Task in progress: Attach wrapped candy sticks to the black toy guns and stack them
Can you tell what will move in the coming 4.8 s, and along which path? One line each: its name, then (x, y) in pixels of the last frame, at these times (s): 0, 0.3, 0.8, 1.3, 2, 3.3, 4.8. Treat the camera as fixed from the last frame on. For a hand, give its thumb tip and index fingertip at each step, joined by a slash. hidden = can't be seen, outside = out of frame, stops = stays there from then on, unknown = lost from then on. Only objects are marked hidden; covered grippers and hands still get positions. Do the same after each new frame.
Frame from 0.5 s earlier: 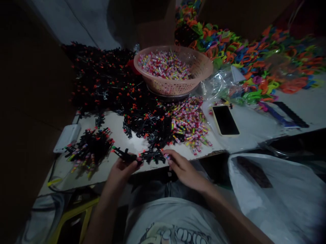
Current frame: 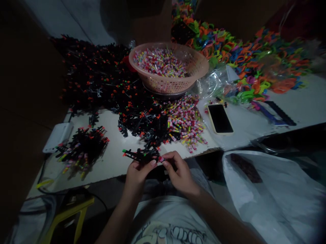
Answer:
black toy gun with green and orange tips: (142, 157) (143, 157) (144, 157) (145, 160) (105, 148) hidden hidden
black toy gun with orange tips: (148, 155) (148, 155) (148, 155) (148, 155) (148, 155) (147, 159) (145, 161)
wrapped candy stick: (161, 159) (163, 161) (166, 161) (164, 165) hidden hidden hidden
wrapped candy stick: hidden hidden hidden hidden (184, 143) (165, 162) (162, 165)
left hand: (155, 162)/(154, 156) (156, 163)/(154, 157) (160, 163)/(158, 158) (161, 164)/(158, 161) (119, 148)/(115, 149) (149, 161)/(147, 154) (154, 160)/(154, 159)
right hand: (165, 162)/(164, 160) (169, 162)/(164, 161) (173, 163)/(169, 160) (168, 170)/(163, 168) (180, 146)/(182, 139) (159, 163)/(159, 163) (158, 167)/(161, 165)

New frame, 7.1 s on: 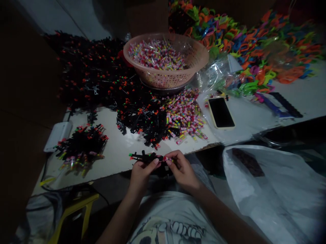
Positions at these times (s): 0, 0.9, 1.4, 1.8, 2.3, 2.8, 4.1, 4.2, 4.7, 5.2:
black toy gun with green and orange tips: (147, 159) (145, 161) (147, 161) (146, 160) (84, 138) hidden hidden hidden hidden hidden
pile of toy guns with candy sticks: (83, 146) (83, 146) (83, 146) (83, 146) (83, 146) (73, 142) (71, 142) (71, 142) (71, 142) (77, 145)
left hand: (158, 159)/(157, 156) (158, 162)/(156, 158) (158, 163)/(158, 160) (159, 160)/(157, 158) (102, 146)/(82, 133) (98, 136)/(86, 131) (126, 111)/(128, 104) (124, 111)/(127, 103) (113, 137)/(108, 131) (67, 145)/(59, 143)
right hand: (168, 161)/(167, 158) (169, 163)/(165, 162) (166, 166)/(164, 164) (161, 163)/(162, 165) (179, 147)/(177, 141) stops

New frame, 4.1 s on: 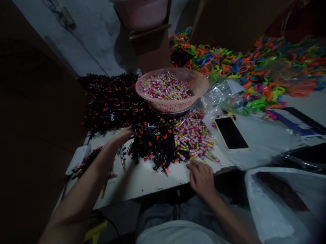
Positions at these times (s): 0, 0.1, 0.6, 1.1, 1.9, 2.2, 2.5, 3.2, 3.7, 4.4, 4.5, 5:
black toy gun with orange tips: hidden hidden hidden (132, 156) (133, 159) (134, 174) (158, 180) (153, 186) (153, 188) (147, 177) (130, 165) hidden
wrapped candy stick: hidden hidden hidden hidden (191, 162) (188, 166) (169, 183) (175, 191) (175, 194) (164, 189) (135, 193) hidden
left hand: (138, 135)/(140, 128) (137, 135)/(140, 127) (126, 159)/(122, 153) (89, 168)/(82, 167) (137, 165)/(133, 161) (138, 180)/(138, 176) (162, 187)/(165, 183) (165, 191)/(157, 182) (167, 191)/(158, 185) (155, 180)/(152, 176) (136, 173)/(132, 171) (130, 164)/(127, 153)
right hand: (192, 171)/(187, 166) (192, 171)/(187, 166) (192, 171)/(187, 166) (192, 172)/(188, 167) (191, 169)/(188, 163) (188, 169)/(185, 166) (168, 200)/(164, 192) (177, 195)/(172, 187) (177, 195)/(173, 194) (174, 185)/(176, 173) (183, 171)/(185, 160) (190, 159)/(191, 155)

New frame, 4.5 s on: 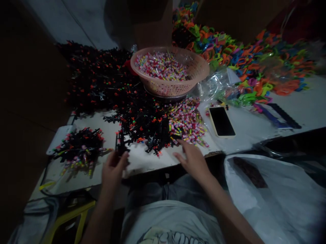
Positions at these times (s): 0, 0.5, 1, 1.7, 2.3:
black toy gun with orange tips: hidden (123, 134) (125, 134) (151, 160) (146, 162)
wrapped candy stick: hidden hidden (184, 143) (165, 159) (172, 159)
left hand: (127, 153)/(123, 152) (121, 145)/(117, 134) (122, 136)/(124, 129) (158, 168)/(153, 150) (154, 159)/(152, 158)
right hand: (174, 153)/(177, 143) (182, 143)/(183, 139) (181, 144)/(184, 144) (167, 162)/(161, 155) (173, 163)/(170, 158)

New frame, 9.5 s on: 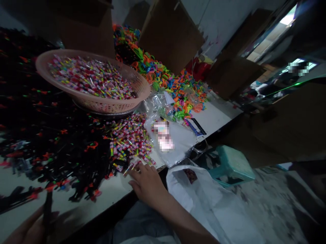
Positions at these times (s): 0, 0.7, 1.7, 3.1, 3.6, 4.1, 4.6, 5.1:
black toy gun with orange tips: hidden (77, 205) (86, 222) hidden hidden hidden hidden hidden
black toy gun with orange tips: (18, 199) (18, 199) (18, 199) (18, 199) (18, 199) (11, 201) (1, 205) outside
wrapped candy stick: (135, 167) (132, 172) (116, 220) hidden hidden hidden hidden hidden
wrapped candy stick: hidden hidden hidden hidden (145, 163) (135, 179) (124, 190) (124, 193)
right hand: (130, 184)/(127, 173) (132, 181)/(133, 180) (117, 224)/(115, 218) (117, 189)/(123, 173) (145, 163)/(145, 160) (137, 181)/(131, 181) (124, 193)/(122, 191) (127, 195)/(117, 191)

